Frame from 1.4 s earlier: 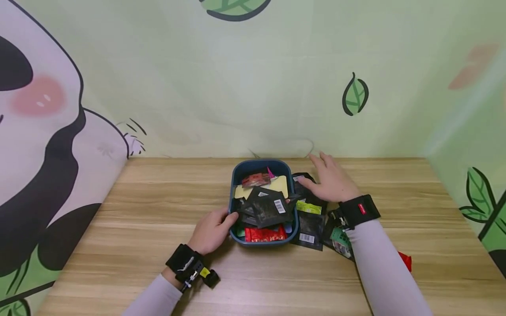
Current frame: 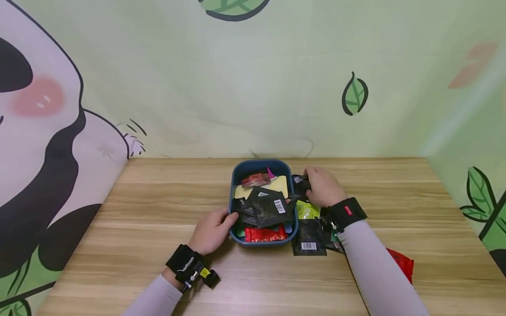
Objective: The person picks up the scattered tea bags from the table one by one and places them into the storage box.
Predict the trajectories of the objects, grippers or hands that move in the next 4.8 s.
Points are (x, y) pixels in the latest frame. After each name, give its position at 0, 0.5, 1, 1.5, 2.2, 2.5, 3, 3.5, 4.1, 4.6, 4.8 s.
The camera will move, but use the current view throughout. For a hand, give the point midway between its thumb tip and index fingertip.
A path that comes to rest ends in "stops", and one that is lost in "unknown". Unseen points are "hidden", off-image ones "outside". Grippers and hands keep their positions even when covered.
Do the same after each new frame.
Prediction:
black tea bag with barcode: (301, 183) (308, 163) (280, 171) (255, 182) stops
black tea bag with barcode: (318, 198) (318, 198) (318, 198) (318, 198) (318, 198) (318, 198) (312, 193) (312, 192) (313, 174) (269, 197) (258, 209)
right hand: (299, 180) (305, 166) (279, 171) (261, 177) (300, 168) (304, 177) (306, 190) (305, 186) (306, 165) (266, 185) (255, 195)

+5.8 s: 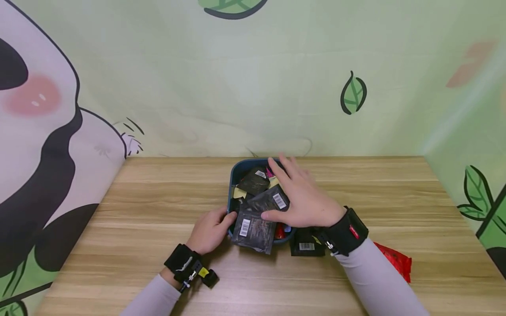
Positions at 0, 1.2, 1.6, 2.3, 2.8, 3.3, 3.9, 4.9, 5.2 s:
black and green tea bag: hidden (336, 235) (335, 233) (320, 197) (284, 171) (271, 172) stops
red tea packet: (395, 262) (395, 262) (395, 262) (395, 262) (395, 262) (395, 262) (395, 262) (371, 252) (378, 256)
right hand: (261, 185) (327, 229) (332, 226) (320, 195) (285, 169) (267, 166) (299, 177) (354, 245) (360, 249)

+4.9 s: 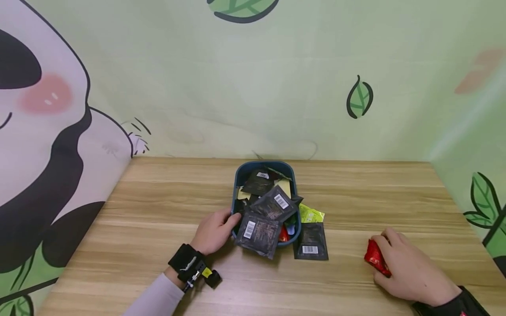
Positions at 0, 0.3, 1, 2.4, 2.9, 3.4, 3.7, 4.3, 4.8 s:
red tea packet: (376, 256) (382, 261) (334, 220) (264, 187) stops
right hand: (358, 249) (364, 253) (322, 216) (264, 182) (289, 204) (299, 226) (301, 236) (306, 242) (310, 241)

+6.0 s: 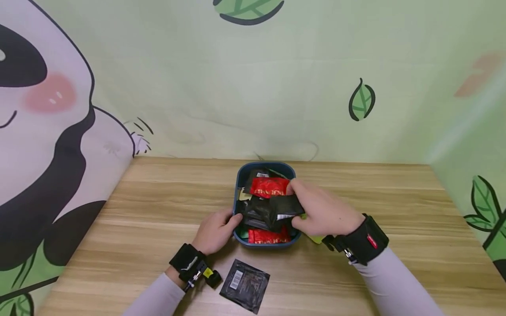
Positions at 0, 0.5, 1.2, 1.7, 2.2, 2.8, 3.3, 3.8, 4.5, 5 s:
black tea bag with barcode: (285, 209) (270, 186) stops
yellow-green tea bag: (315, 237) (315, 237) (313, 227) (315, 229) (302, 218) (280, 198) (263, 210) (273, 213) stops
right hand: (285, 202) (287, 194) (300, 218) (307, 225) (309, 213) (276, 198) (254, 200) (246, 225) (231, 291) (238, 286)

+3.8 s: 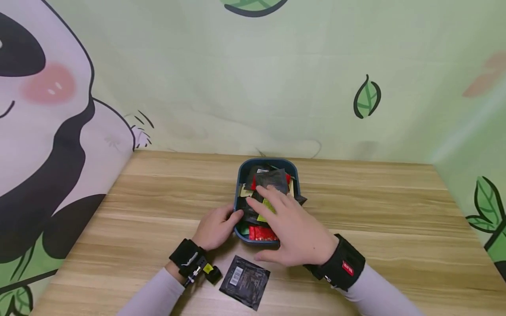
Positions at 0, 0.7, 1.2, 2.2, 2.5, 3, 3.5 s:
black tea bag with barcode: (245, 283) (245, 283) (238, 278) (252, 285) (253, 257) (263, 199) (263, 194)
right hand: (248, 222) (232, 287) (238, 283) (252, 273) (258, 246) (264, 200) (257, 189)

